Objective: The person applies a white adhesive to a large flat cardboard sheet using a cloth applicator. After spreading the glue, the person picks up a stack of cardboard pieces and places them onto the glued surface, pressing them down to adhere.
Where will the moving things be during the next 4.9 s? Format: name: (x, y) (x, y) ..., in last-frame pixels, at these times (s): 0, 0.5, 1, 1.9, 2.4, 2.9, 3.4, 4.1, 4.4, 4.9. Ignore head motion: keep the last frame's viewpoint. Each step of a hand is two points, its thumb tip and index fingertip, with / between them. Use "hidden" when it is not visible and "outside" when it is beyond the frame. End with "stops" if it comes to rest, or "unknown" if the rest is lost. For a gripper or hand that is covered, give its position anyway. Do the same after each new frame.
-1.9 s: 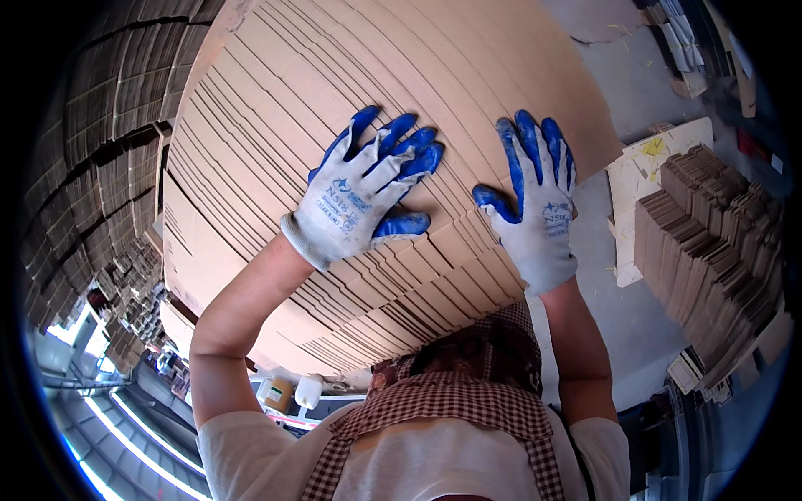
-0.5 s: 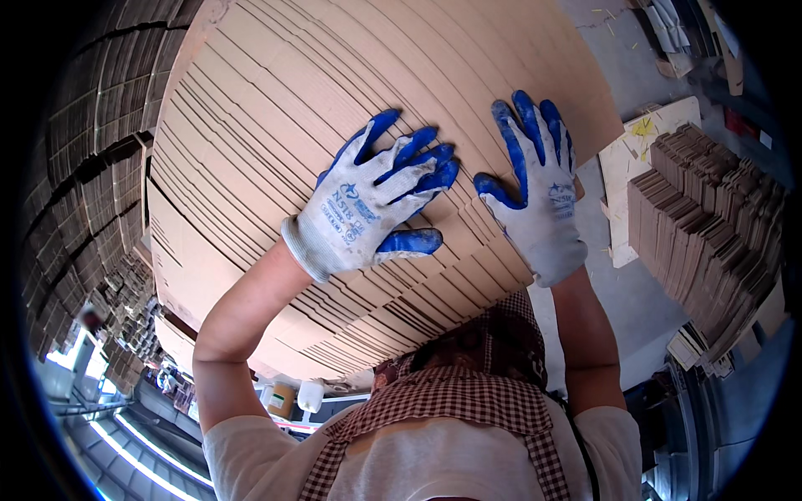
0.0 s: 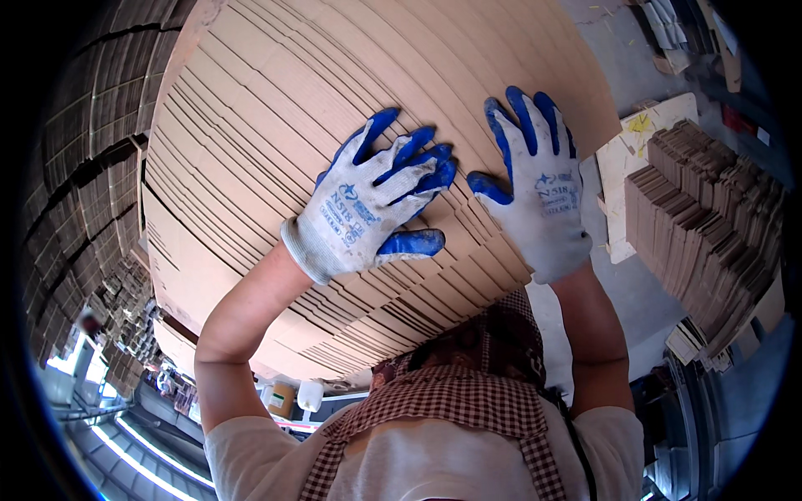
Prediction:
fanned stack of flat brown cardboard sheets: (373, 157) (368, 159) (369, 157) (359, 156) (359, 155) (361, 155) (356, 155) (383, 153) stops
left hand: (437, 246)/(454, 170) (454, 245)/(453, 189) (447, 249)/(454, 194) (452, 202)/(458, 179) (449, 203)/(461, 186) (451, 218)/(460, 205) (446, 199)/(460, 191) (418, 228)/(427, 186) (448, 232)/(474, 193) (477, 205)/(481, 188)

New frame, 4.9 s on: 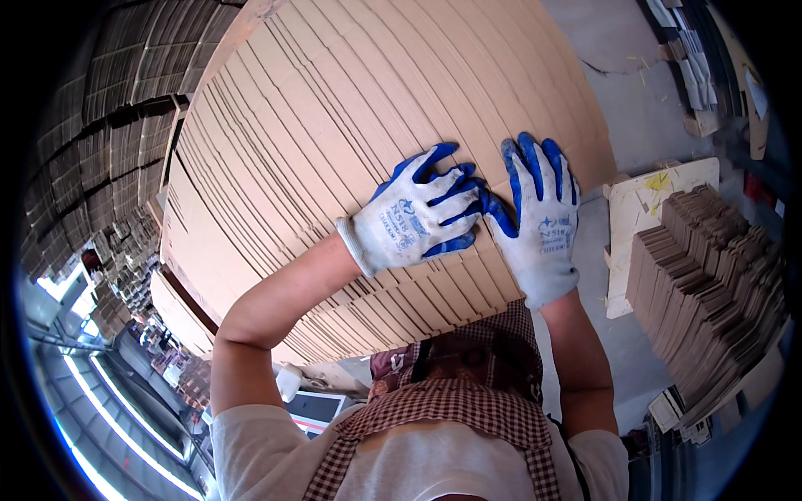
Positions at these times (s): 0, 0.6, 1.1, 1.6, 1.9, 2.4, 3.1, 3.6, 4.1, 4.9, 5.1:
fanned stack of flat brown cardboard sheets: (388, 163) (386, 157) (397, 157) (393, 155) (389, 154) (382, 147) (385, 148) (391, 148) (386, 151) (359, 154) (357, 158)
left hand: (467, 227)/(473, 212) (468, 237)/(469, 214) (322, 12)/outside outside outside outside outside outside (334, 1)/outside (439, 234)/(460, 163) (434, 235)/(457, 164)
right hand: (489, 198)/(507, 146) (491, 199)/(507, 147) (569, 272)/(592, 239) (522, 284)/(509, 244) (493, 298)/(508, 255) (473, 293)/(507, 252) (455, 285)/(506, 234) (462, 284)/(510, 233) (493, 260)/(538, 217) (491, 180)/(510, 130) (491, 180)/(510, 129)

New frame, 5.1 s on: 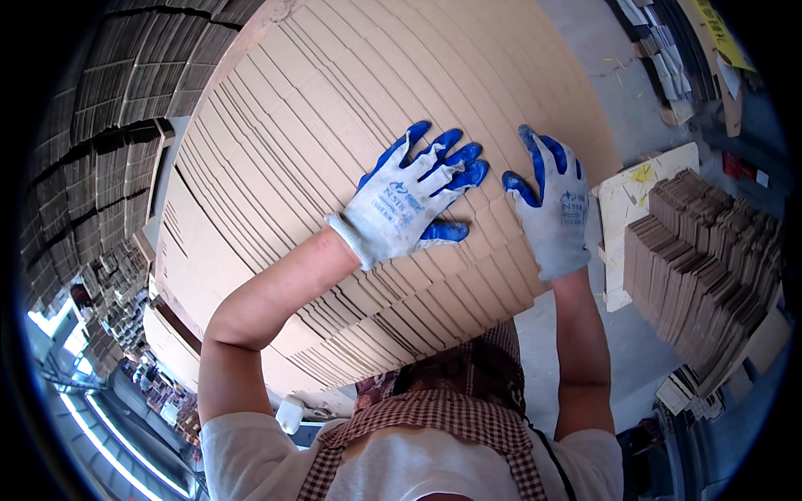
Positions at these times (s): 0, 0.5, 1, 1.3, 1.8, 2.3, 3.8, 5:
fanned stack of flat brown cardboard sheets: (382, 165) (379, 170) (378, 178) (382, 181) (374, 185) (368, 188) (366, 195) (354, 210)
left hand: (466, 236)/(483, 166) (454, 250)/(470, 174) (449, 256)/(462, 179) (435, 265)/(450, 187) (433, 268)/(456, 205) (436, 272)/(451, 206) (408, 249)/(427, 237) (266, 114)/(250, 83)
right hand: (511, 180)/(527, 131) (485, 203)/(506, 144) (488, 202)/(508, 143) (485, 203)/(509, 144) (465, 220)/(492, 157) (470, 219)/(498, 156) (461, 231)/(486, 169) (420, 319)/(434, 281)

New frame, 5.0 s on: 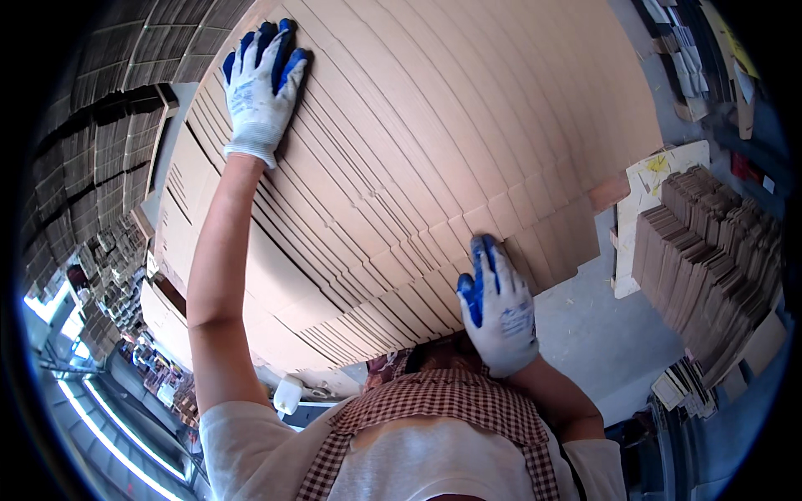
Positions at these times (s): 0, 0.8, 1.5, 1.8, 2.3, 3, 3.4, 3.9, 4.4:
fanned stack of flat brown cardboard sheets: (399, 160) (388, 149) (396, 149) (394, 153) (399, 154) (374, 172) (362, 179) (372, 185) (367, 188)
left hand: (299, 57)/(284, 24) (308, 54)/(307, 16) (346, 46)/(345, 11) (350, 45)/(340, 10) (352, 41)/(345, 9) (385, 250)/(391, 178) (394, 263)/(408, 183) (387, 267)/(400, 190) (385, 273)/(399, 192)
right hand: (461, 286)/(479, 244) (470, 257)/(471, 234) (474, 265)/(475, 240) (474, 264)/(476, 240) (478, 256)/(484, 232) (441, 220)/(465, 191) (436, 220)/(467, 191) (440, 219)/(468, 187) (427, 226)/(462, 192)

